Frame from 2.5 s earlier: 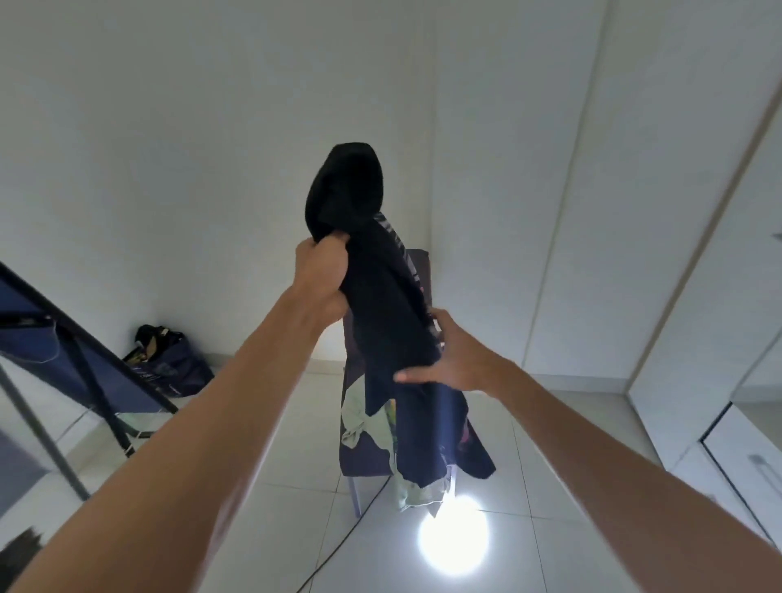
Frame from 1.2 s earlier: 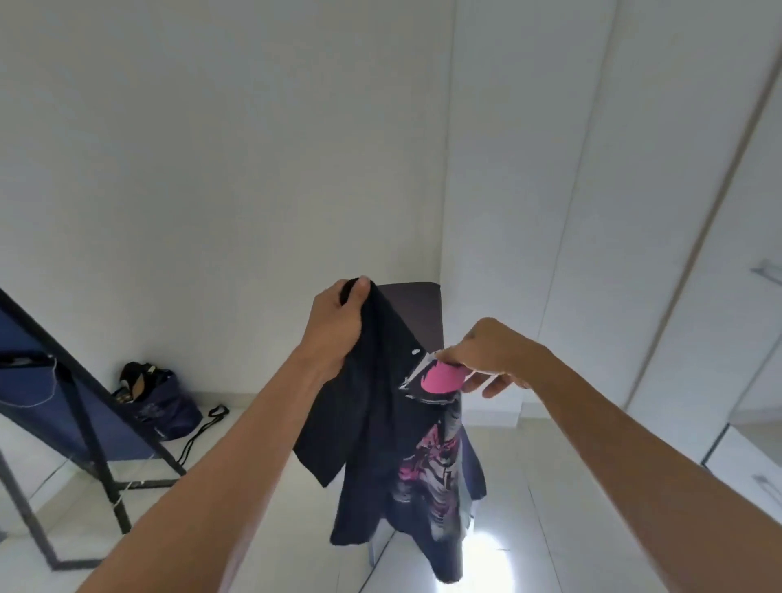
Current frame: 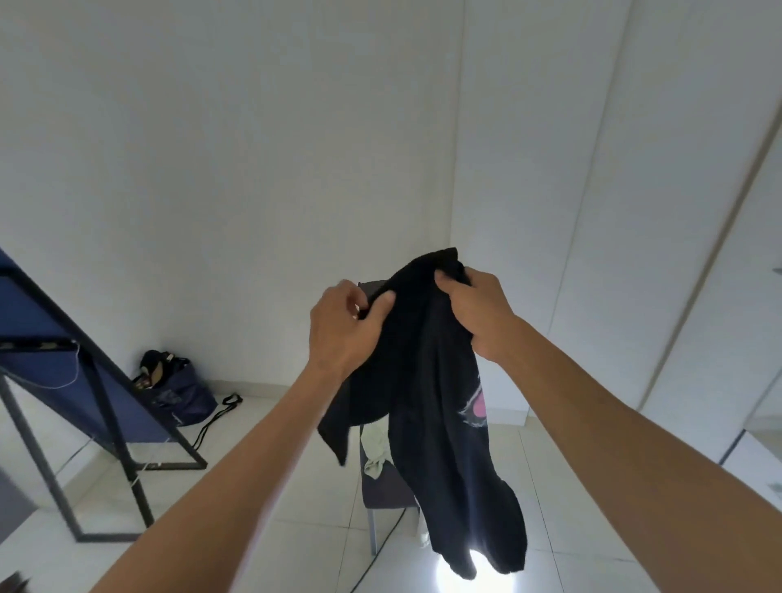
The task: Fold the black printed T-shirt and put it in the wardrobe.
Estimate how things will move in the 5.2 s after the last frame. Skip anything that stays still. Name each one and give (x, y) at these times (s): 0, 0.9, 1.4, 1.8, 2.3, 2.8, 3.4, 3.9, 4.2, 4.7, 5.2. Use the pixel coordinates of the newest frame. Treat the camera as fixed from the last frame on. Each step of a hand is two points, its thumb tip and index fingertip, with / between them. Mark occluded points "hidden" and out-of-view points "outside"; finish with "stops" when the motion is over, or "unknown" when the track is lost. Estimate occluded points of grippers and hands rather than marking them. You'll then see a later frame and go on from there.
black T-shirt with cat print: (430, 397) (385, 429) (385, 438) (376, 425) (372, 442) (412, 466) (431, 471) (415, 417) (413, 429) (414, 443) (415, 433)
left hand: (390, 293)/(367, 307) (399, 276)/(387, 300) (332, 356)/(306, 350) (295, 342)/(288, 354) (293, 335)/(284, 340) (291, 385)/(283, 392) (321, 424)/(325, 432) (357, 381)/(357, 388) (358, 389)/(358, 395) (360, 403)/(359, 409) (405, 433)/(406, 424)
right hand: (433, 271)/(430, 277) (403, 355)/(398, 344) (424, 370)/(440, 352) (445, 332)/(471, 336) (473, 395)/(494, 388) (493, 355)/(509, 375) (490, 402)/(515, 417) (456, 369)/(463, 376) (452, 381)/(456, 387) (449, 393)/(454, 396) (423, 425)/(426, 415)

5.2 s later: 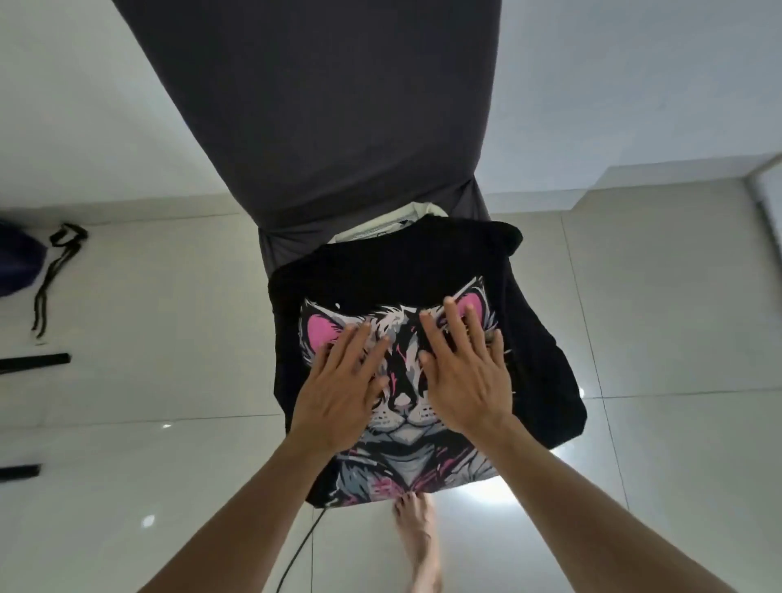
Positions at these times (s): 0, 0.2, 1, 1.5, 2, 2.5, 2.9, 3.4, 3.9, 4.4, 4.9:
black T-shirt with cat print: (406, 367) (411, 376) (396, 368) (388, 377) (367, 387) (329, 413) (336, 417) (370, 411) (415, 367) (414, 355) (413, 350)
left hand: (381, 373)/(380, 334) (383, 416)/(381, 366) (285, 470)/(318, 430) (273, 463)/(286, 461) (289, 468)/(292, 465) (252, 490)/(257, 487) (248, 431)/(251, 437) (293, 318)/(319, 319) (390, 299)/(393, 295) (356, 290)/(374, 278) (367, 284)/(395, 251)
right hand: (425, 348)/(431, 308) (432, 398)/(439, 357) (321, 503)/(369, 480) (259, 478)/(284, 482) (271, 485)/(288, 496) (270, 506)/(264, 509) (267, 569)/(277, 550) (377, 571)/(367, 568) (473, 490)/(447, 505) (387, 368)/(433, 380) (417, 297)/(418, 319)

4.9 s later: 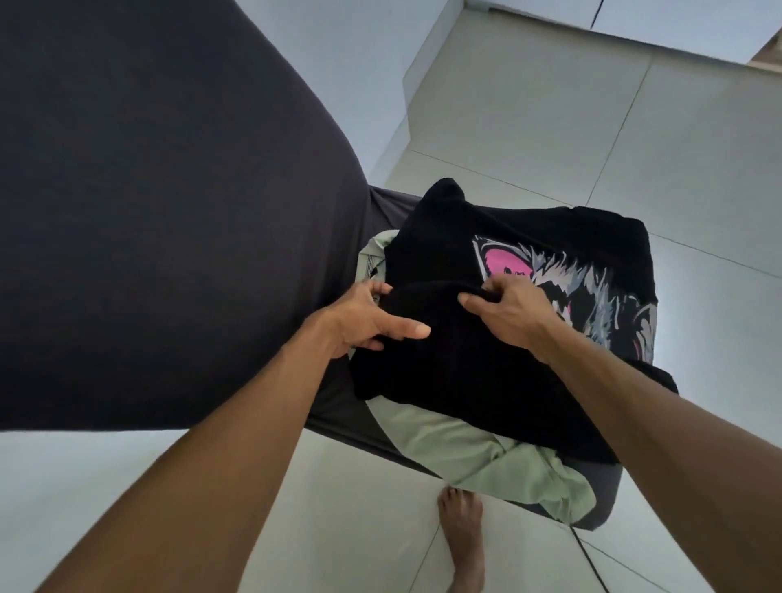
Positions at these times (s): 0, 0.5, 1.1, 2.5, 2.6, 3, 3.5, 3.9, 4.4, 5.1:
left hand: (428, 336)/(397, 294) (374, 347)/(363, 353) (514, 372)/(502, 333) (506, 346)/(489, 327) (469, 359)/(453, 347) (397, 367)/(385, 361) (409, 342)/(397, 322) (448, 289)/(470, 219) (416, 309)/(427, 295) (413, 311)/(395, 312)
right hand: (460, 297)/(481, 309) (465, 291)/(490, 298) (600, 407)/(598, 374) (553, 365)/(538, 326) (528, 366)/(515, 333) (458, 325)/(478, 277) (474, 274)/(487, 258) (485, 290)/(480, 236) (487, 329)/(481, 295) (502, 350)/(511, 333)

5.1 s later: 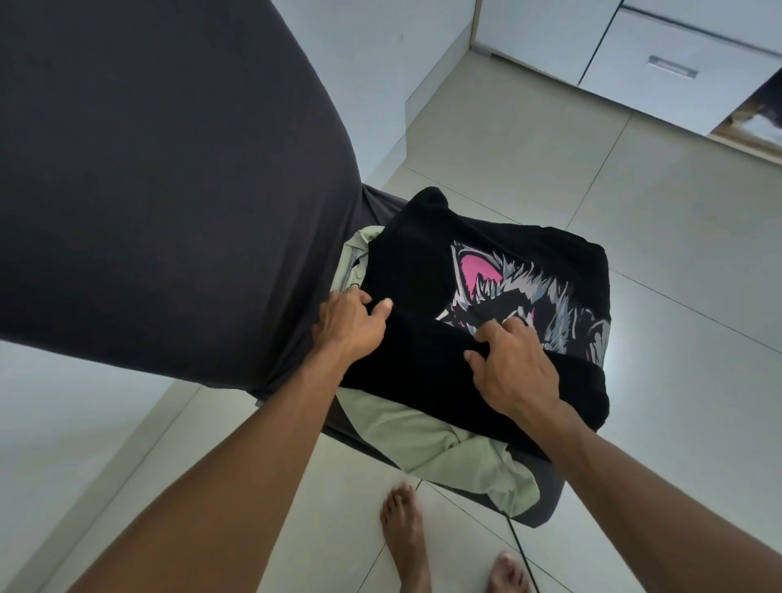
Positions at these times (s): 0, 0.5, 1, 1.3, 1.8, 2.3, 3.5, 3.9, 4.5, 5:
black T-shirt with cat print: (477, 324) (479, 323) (477, 320) (473, 323) (490, 330) (504, 322) (511, 319) (515, 320) (503, 336) (485, 342)
left hand: (390, 301)/(373, 302) (397, 306)/(391, 282) (417, 333)/(413, 313) (428, 326)/(420, 308) (525, 232)/(520, 217) (548, 225)/(536, 223) (588, 244)/(582, 222) (583, 233)/(564, 221) (485, 264)/(482, 258) (421, 336)/(423, 327)
right hand: (468, 345)/(479, 332) (465, 334)/(478, 325) (453, 359)/(453, 336) (508, 331)/(510, 324) (573, 258)/(573, 237) (574, 238)/(574, 234) (596, 238)/(605, 227) (615, 268)/(635, 266) (631, 354)/(646, 345) (590, 400)/(594, 376)

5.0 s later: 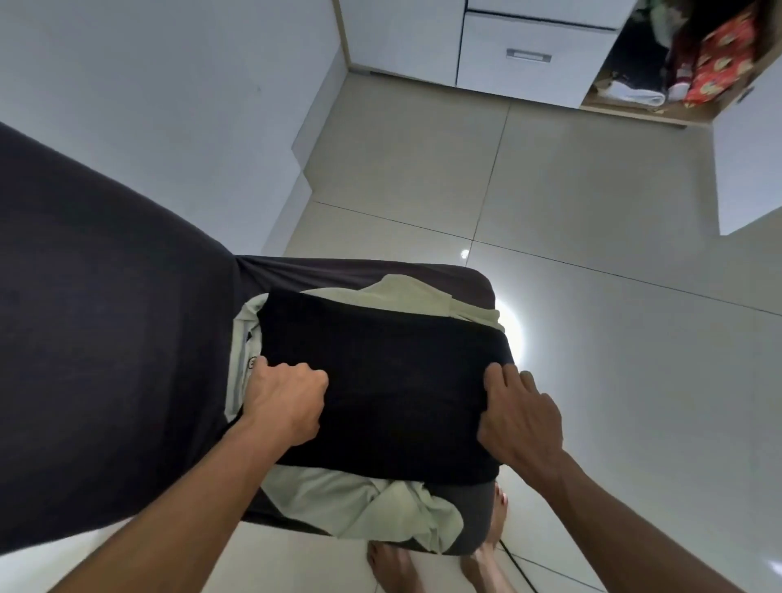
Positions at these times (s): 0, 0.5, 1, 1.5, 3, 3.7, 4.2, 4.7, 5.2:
black T-shirt with cat print: (379, 389) (363, 391) (357, 393) (363, 381) (354, 389) (364, 391) (365, 388) (352, 389) (361, 390)
left hand: (311, 405)/(314, 393) (302, 432)/(311, 415) (264, 296)/(253, 280) (251, 293)/(252, 301) (280, 433)/(278, 429) (266, 348)/(266, 357) (278, 334)/(273, 342) (291, 340)/(273, 322) (340, 368)/(327, 340)
right hand: (491, 415)/(489, 391) (375, 434)/(367, 391) (344, 319)/(350, 296) (355, 338)/(346, 318) (318, 418)/(319, 414) (344, 342)/(356, 335) (365, 343)/(382, 339) (365, 355)/(371, 340) (426, 379)/(427, 383)

